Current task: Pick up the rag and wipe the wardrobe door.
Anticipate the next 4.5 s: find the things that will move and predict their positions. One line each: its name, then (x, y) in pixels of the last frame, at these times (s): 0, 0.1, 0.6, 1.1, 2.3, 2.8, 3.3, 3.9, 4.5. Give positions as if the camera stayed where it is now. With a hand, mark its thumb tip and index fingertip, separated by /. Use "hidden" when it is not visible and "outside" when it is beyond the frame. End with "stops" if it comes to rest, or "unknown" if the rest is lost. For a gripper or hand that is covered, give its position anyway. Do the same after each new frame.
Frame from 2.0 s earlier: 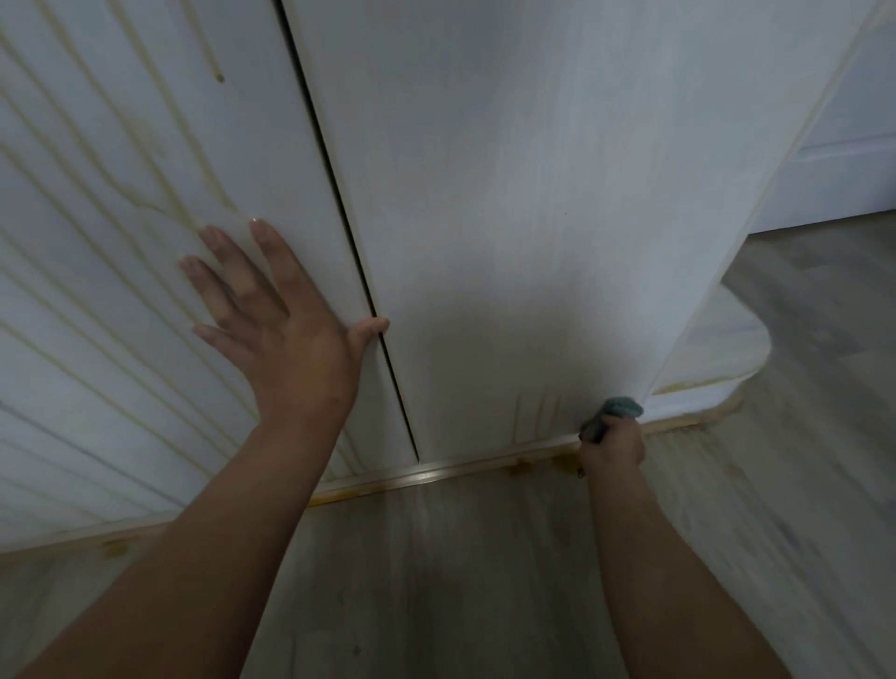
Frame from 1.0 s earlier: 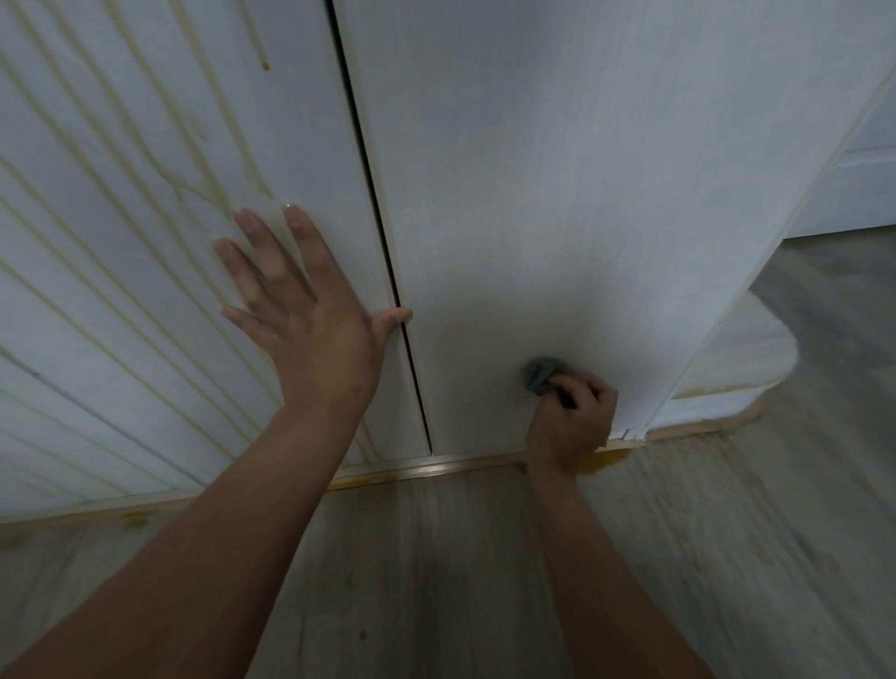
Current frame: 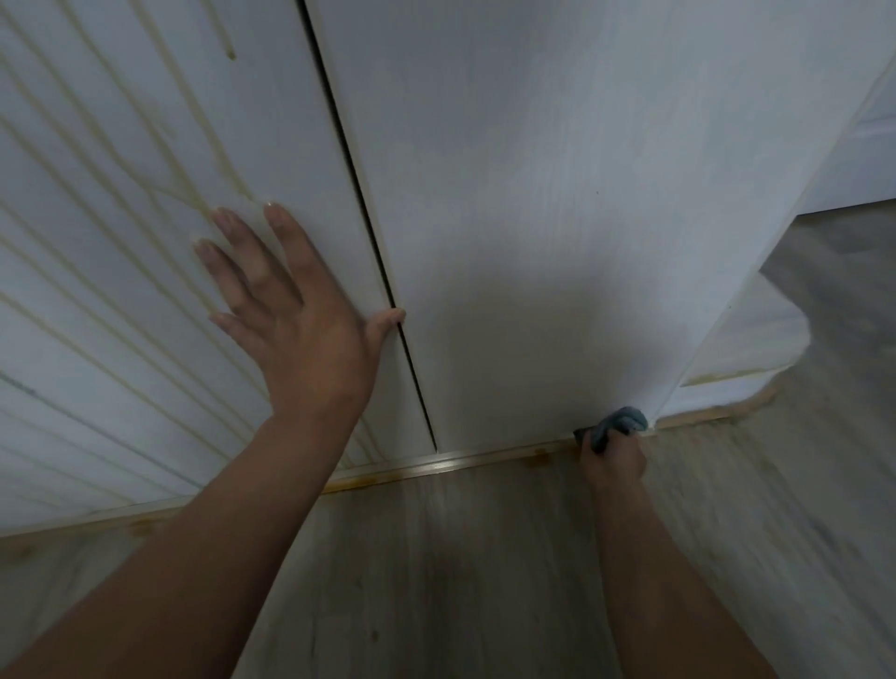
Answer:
blue-green rag: (616, 426) (572, 433) (471, 442) (461, 257) (644, 433) (596, 450) (595, 437) (592, 445) (484, 463)
left hand: (408, 309)/(264, 220) (397, 314)/(269, 222) (266, 363)/(171, 257) (265, 366)/(227, 281) (355, 386)/(314, 293) (358, 386)/(316, 289) (359, 386)/(317, 288) (360, 384)/(322, 291) (347, 367)/(322, 290)
right hand: (600, 427)/(600, 424) (557, 447)/(573, 440) (479, 450)/(472, 433) (487, 291)/(464, 265) (646, 447)/(643, 439) (595, 451)/(592, 445) (585, 450)/(593, 440) (594, 457)/(602, 453) (488, 483)/(482, 471)

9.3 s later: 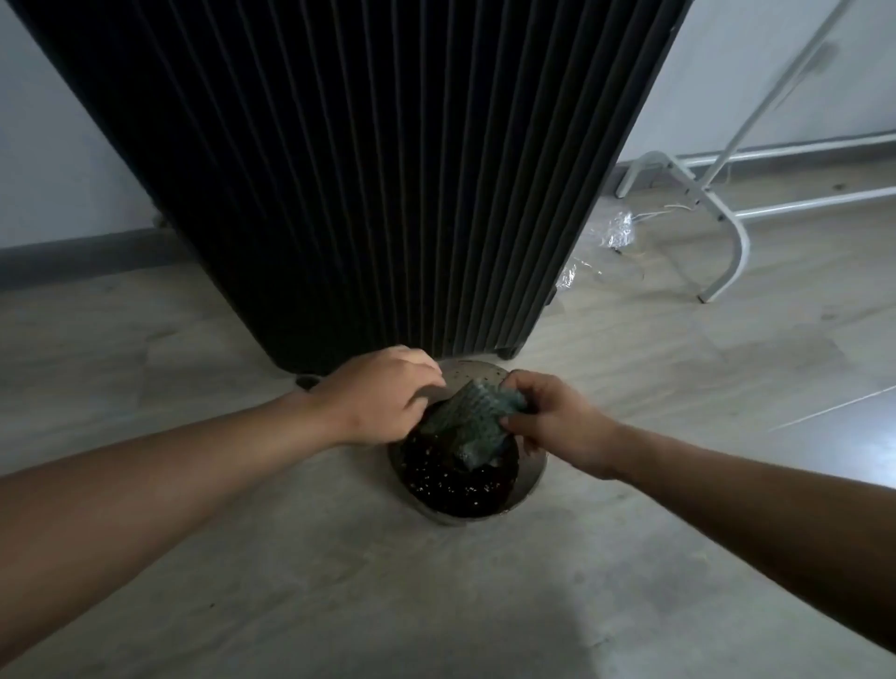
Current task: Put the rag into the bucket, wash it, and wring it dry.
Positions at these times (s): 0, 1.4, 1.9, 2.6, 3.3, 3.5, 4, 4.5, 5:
blue-green rag: (473, 420) (463, 396) (460, 397) (441, 451) (470, 455) (472, 447) (480, 424) (474, 396) hidden
left hand: (428, 394)/(448, 382) (446, 402)/(440, 390) (444, 413)/(454, 383) (445, 438)/(465, 432) (426, 403)/(443, 369) (424, 385)/(443, 370) (433, 408)/(458, 397) (431, 401)/(450, 390) (435, 421)/(448, 375)
right hand: (502, 422)/(502, 411) (484, 380)/(457, 378) (474, 387)/(496, 384) (443, 365)/(449, 418) (436, 429)/(453, 432) (455, 473)/(450, 459) (454, 425)/(444, 412) (437, 395)/(458, 421) (442, 424)/(441, 434)

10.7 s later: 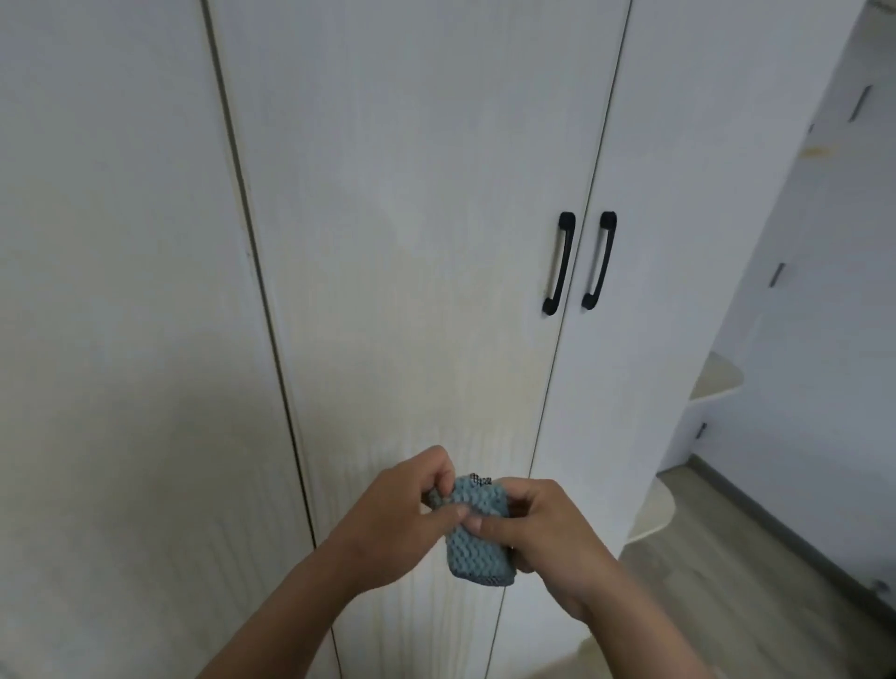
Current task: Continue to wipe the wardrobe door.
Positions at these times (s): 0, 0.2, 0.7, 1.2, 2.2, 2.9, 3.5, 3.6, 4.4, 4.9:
blue-green rag: (479, 532) (486, 512) (556, 240) (562, 303) (534, 222) (549, 181) (445, 340) (490, 245) (402, 346) (398, 245)
left hand: (460, 503)/(440, 499) (462, 477)/(458, 473) (290, 468)/(230, 349) (292, 468)/(238, 348) (296, 459)/(237, 348) stops
right hand: (465, 518)/(464, 513) (479, 485)/(468, 476) (569, 255)/(564, 234) (568, 322)/(569, 303) (552, 249)/(543, 210) (557, 210)/(556, 169) (475, 339)/(453, 315) (513, 266)/(505, 227) (437, 331)/(411, 312) (426, 268)/(405, 230)

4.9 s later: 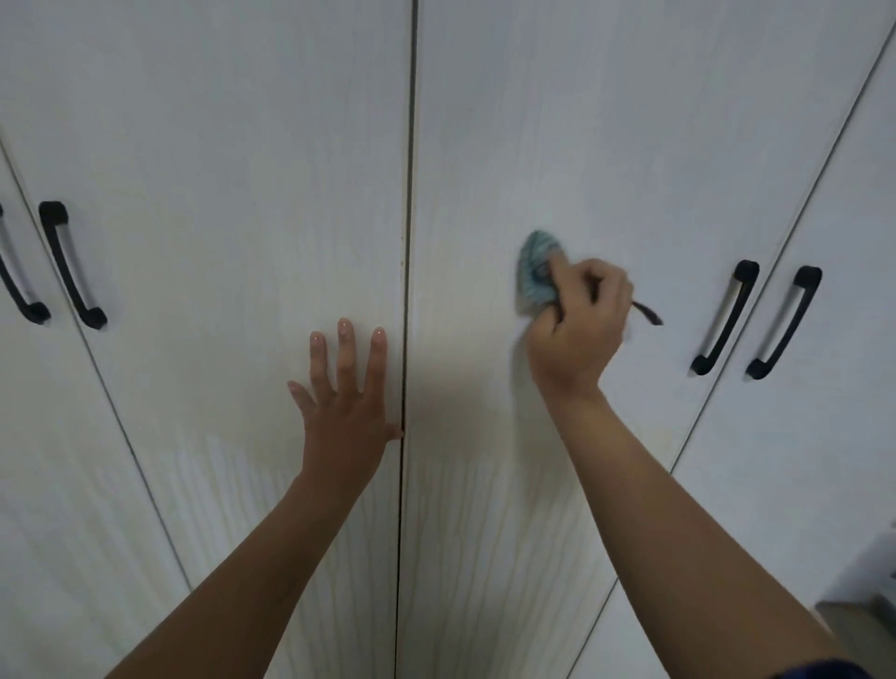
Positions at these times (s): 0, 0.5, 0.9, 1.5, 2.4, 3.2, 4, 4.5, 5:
blue-green rag: (539, 272) (514, 255) (454, 214) (420, 308) (416, 469) (486, 421) (578, 346) (528, 496) (618, 359)
left hand: (402, 448)/(371, 340) (403, 446)/(371, 339) (404, 446)/(372, 337) (405, 442)/(371, 335) (375, 469)/(367, 360) (390, 458)/(368, 359) stops
right hand: (563, 299)/(549, 258) (549, 273)/(532, 226) (487, 226)/(466, 194) (445, 289)/(434, 279) (432, 465)/(422, 456) (510, 422)/(494, 415) (610, 364)/(595, 341) (554, 509)/(539, 491) (653, 368)/(633, 354)

